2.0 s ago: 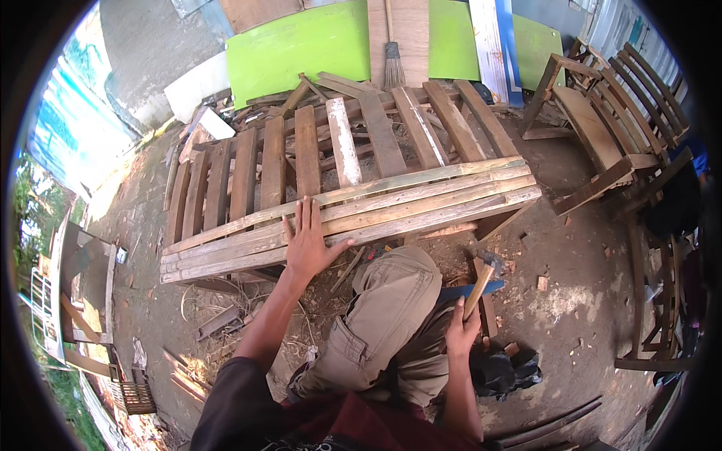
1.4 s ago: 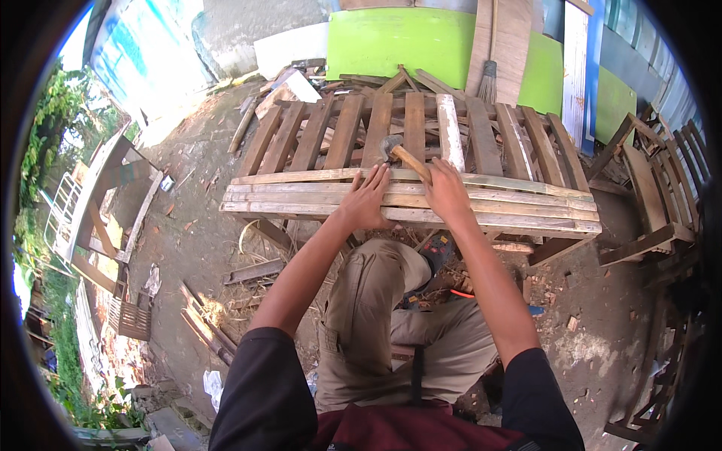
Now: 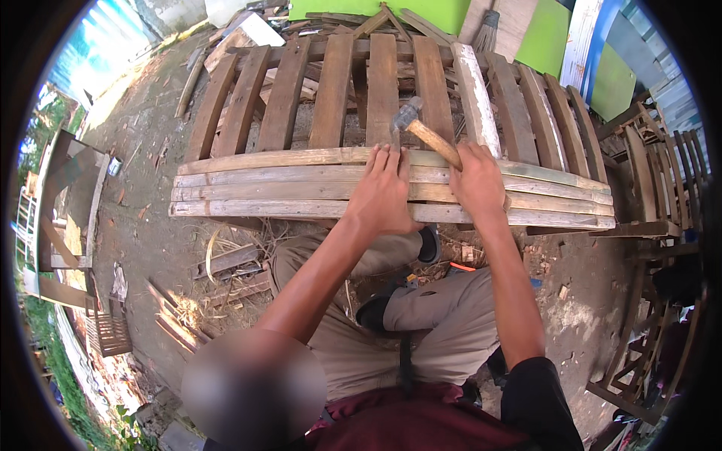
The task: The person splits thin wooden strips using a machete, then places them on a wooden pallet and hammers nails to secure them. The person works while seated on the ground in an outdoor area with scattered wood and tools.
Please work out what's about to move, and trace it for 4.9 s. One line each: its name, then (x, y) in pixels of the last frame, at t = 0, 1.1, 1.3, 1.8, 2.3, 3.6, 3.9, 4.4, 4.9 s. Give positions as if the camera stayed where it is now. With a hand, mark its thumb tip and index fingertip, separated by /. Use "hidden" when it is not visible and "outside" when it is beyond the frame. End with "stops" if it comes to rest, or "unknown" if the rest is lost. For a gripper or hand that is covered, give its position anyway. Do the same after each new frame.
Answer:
claw hammer with wooden handle: (433, 140) (556, 325) (515, 342) (495, 348) (495, 348) (495, 348) (495, 345) (490, 344) (518, 346)
left hand: (423, 222)/(399, 149) (504, 319)/(510, 308) (511, 331)/(517, 326) (498, 339)/(507, 336) stops
right hand: (454, 167)/(459, 153) (534, 323)/(530, 330) (500, 341)/(500, 347) (457, 335)/(459, 335) (450, 330)/(451, 332) (452, 336)/(456, 330) (473, 340)/(477, 339) (468, 340)/(472, 347) (495, 337)/(492, 334)

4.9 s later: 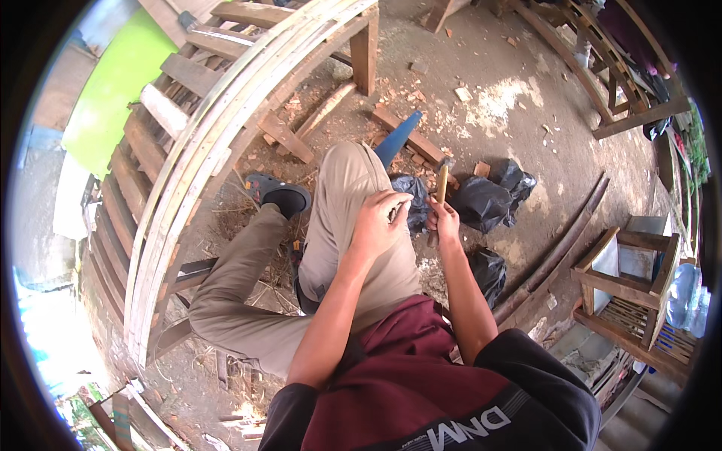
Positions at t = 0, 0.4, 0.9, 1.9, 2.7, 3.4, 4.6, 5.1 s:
claw hammer with wooden handle: (441, 188) (333, 159) (221, 220) (141, 172) (141, 165) (135, 166) (115, 185) (116, 179)
small metal nail: hidden hidden hidden (164, 187) (166, 170) (173, 171) stops
left hand: (403, 206)/(407, 196) (356, 200)/(353, 183) (193, 211)/(189, 208) (162, 189)/(162, 191) (165, 170)/(166, 171) (172, 171)/(170, 172) stops
right hand: (432, 200)/(428, 200) (373, 190)/(353, 167) (281, 214)/(285, 216) (176, 166)/(190, 153) (175, 162)/(189, 148) (178, 163)/(191, 151) (174, 177)/(196, 166) (175, 175)/(198, 165)

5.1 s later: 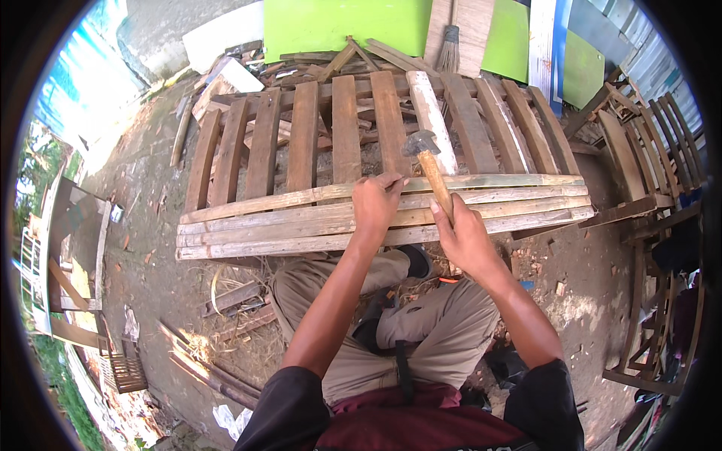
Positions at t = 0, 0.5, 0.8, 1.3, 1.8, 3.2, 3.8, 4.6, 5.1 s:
claw hammer with wooden handle: (435, 182) (431, 194) (435, 185) (448, 188) (443, 186) (432, 185) (430, 195) (405, 159) (417, 143)
left hand: (406, 179)/(401, 177) (404, 179)/(399, 176) (405, 179)/(398, 176) (410, 247)/(382, 177) (400, 242)/(383, 181) (400, 248)/(382, 182) (401, 243)/(384, 181) (412, 249)/(381, 179) (406, 241)/(380, 176)
right hand: (433, 209)/(446, 218) (433, 211)/(445, 220) (435, 207)/(446, 215) (442, 209)/(445, 221) (441, 213)/(445, 219) (443, 210)/(445, 222) (442, 214)/(448, 225) (416, 179)/(427, 175) (422, 168)/(436, 169)

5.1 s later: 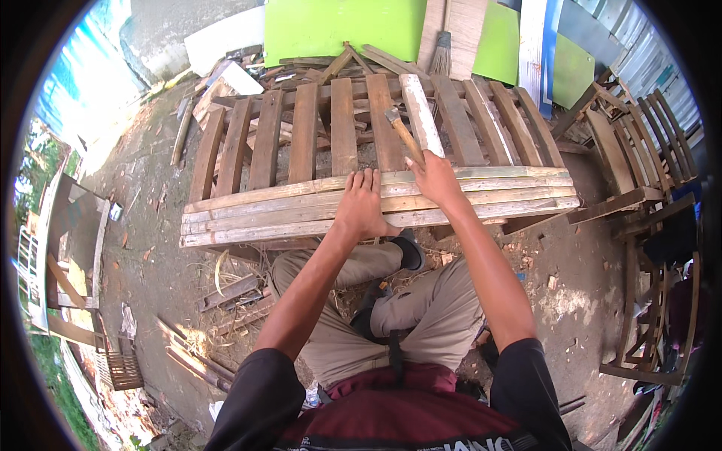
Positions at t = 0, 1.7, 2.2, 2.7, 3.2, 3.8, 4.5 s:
claw hammer with wooden handle: (407, 139) (426, 175) (452, 154) (452, 171) (417, 193) (437, 148) (509, 312)
left hand: (398, 230)/(373, 169) (396, 237)/(373, 176) (398, 234)/(374, 173) (409, 235)/(373, 171) (406, 236)/(365, 175) (401, 233)/(359, 175) (453, 290)/(457, 282)
right hand: (412, 161)/(424, 163) (427, 198)/(430, 211) (443, 182)/(439, 200) (448, 189)/(435, 200) (423, 216)/(428, 231) (440, 201)/(434, 216) (493, 324)/(486, 330)

